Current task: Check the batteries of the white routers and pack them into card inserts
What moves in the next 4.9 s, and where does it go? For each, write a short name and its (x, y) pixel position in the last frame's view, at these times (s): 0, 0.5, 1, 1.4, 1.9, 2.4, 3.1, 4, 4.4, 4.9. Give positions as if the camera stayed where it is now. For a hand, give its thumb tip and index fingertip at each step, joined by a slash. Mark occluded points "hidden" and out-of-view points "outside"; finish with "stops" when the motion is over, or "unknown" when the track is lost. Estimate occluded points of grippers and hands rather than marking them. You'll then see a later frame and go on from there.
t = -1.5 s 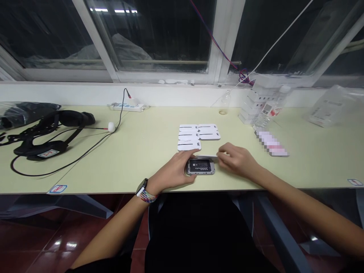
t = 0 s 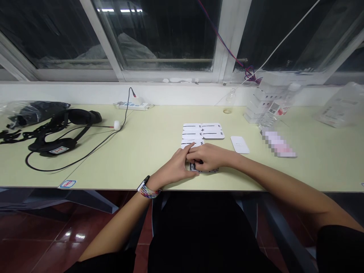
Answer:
black battery: (200, 165) (201, 164) (202, 164) (202, 163) (221, 160) (226, 163) (226, 163) (225, 161) (214, 159) (204, 163)
left hand: (199, 173)/(196, 142) (199, 173)/(196, 140) (199, 172)/(198, 149) (198, 173)/(196, 142) (199, 174)/(198, 145) (198, 174)/(198, 146) (198, 174)/(199, 147) (198, 174)/(200, 148) (199, 174)/(200, 149) (200, 173)/(198, 145)
right hand: (199, 164)/(199, 166) (199, 164)/(200, 165) (197, 159)/(193, 161) (199, 167)/(196, 164) (233, 163)/(230, 157) (240, 168)/(235, 160) (239, 167)/(234, 160) (235, 163)/(232, 154) (217, 160)/(211, 144) (206, 156)/(196, 148)

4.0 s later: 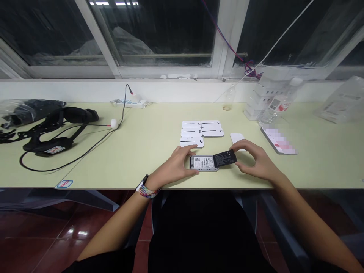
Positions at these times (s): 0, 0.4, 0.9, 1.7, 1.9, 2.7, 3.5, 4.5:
white router back cover: (238, 140) (238, 140) (238, 140) (238, 142) (240, 145) (202, 162) (204, 162) (209, 160)
black battery: (225, 159) (214, 157) (203, 161) (204, 162) (204, 162) hidden hidden hidden
left hand: (198, 172)/(199, 146) (199, 172)/(199, 147) (199, 172)/(197, 143) (198, 172)/(199, 146) (198, 172)/(200, 147) (198, 172)/(201, 158) (198, 170)/(201, 160) (200, 169)/(205, 164)
right hand: (235, 161)/(231, 151) (216, 158)/(210, 142) (205, 154)/(195, 146) (240, 149)/(237, 142) (245, 145)/(238, 137) (208, 151)/(202, 155) (215, 171)/(208, 162) (217, 166)/(213, 160)

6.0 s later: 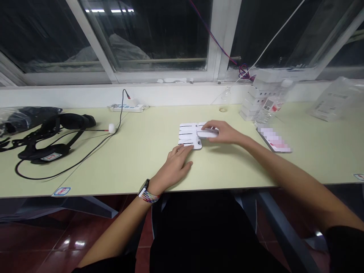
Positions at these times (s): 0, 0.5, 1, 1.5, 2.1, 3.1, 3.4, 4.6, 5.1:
white router: (208, 134) (206, 122) (206, 121) (206, 125) stops
white router: (190, 144) (190, 144) (190, 144) (190, 144) (190, 144) (190, 144) (190, 145) (190, 158) (192, 160)
white router: (203, 124) (203, 124) (204, 128) (206, 134) (209, 134) (208, 135) (208, 131) stops
white router: (209, 134) (209, 134) (208, 136) (210, 143) (211, 144) (211, 144) (212, 143) stops
left hand: (190, 162)/(196, 147) (191, 162)/(196, 148) (191, 162)/(195, 147) (191, 162)/(196, 147) (190, 130)/(190, 123) (191, 130)/(193, 126) (186, 126)/(189, 123) (189, 166)/(195, 150) (191, 168)/(199, 149)
right hand: (208, 140)/(202, 132) (204, 122)/(201, 118) (201, 125)/(200, 120) (203, 130)/(201, 125) (202, 131)/(201, 126) (202, 132)/(201, 126) (196, 142)/(190, 140) (201, 161)/(198, 164) (201, 163)/(203, 165)

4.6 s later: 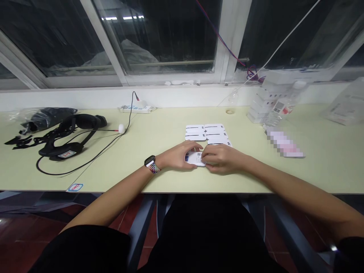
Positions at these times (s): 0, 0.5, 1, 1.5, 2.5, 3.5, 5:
white router back cover: (196, 158) (198, 160) (199, 160) (199, 159) (203, 144) (217, 135) (217, 135)
left hand: (196, 167)/(202, 152) (198, 170)/(206, 150) (198, 169)/(206, 150) (200, 168)/(209, 147) (198, 166)/(204, 140) (186, 162)/(191, 137) (188, 163)/(192, 136)
right hand: (208, 163)/(205, 166) (208, 164)/(209, 167) (209, 163)/(208, 166) (205, 166)/(199, 159) (209, 145)/(213, 151) (191, 158)/(189, 159) (191, 162)/(189, 158)

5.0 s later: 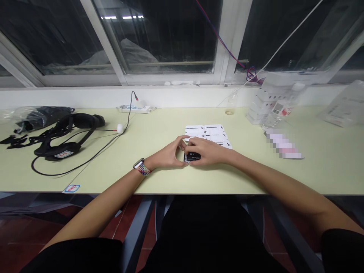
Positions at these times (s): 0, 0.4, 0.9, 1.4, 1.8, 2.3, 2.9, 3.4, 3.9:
black battery: (193, 156) (207, 153) (214, 154) (215, 155) (215, 155) (215, 155) (215, 155) (213, 152) (203, 151)
right hand: (191, 163)/(188, 158) (211, 154)/(211, 147) (226, 159)/(223, 150) (226, 159)/(223, 151) (226, 159)/(223, 151) (226, 159)/(222, 152) (227, 159)/(222, 151) (223, 155)/(219, 147) (207, 154)/(200, 137)

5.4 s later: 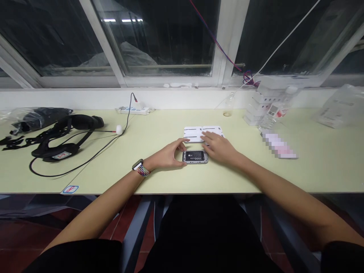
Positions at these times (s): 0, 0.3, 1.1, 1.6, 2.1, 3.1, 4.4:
white router: (196, 157) (196, 157) (194, 157) (195, 158) (189, 156) (193, 158) (190, 149)
white router back cover: hidden (211, 140) (193, 156) (195, 156) (189, 153) (192, 156) hidden
left hand: (186, 164)/(191, 141) (186, 164)/(191, 141) (186, 163)/(190, 147) (185, 163)/(190, 151) (178, 161)/(183, 152) (183, 164)/(188, 140) (184, 147)/(182, 150)
right hand: (203, 145)/(200, 138) (213, 141)/(209, 140) (196, 149)/(192, 152) (201, 163)/(193, 156) (196, 161)/(188, 153) (184, 165)/(182, 137) (194, 148)/(192, 148)

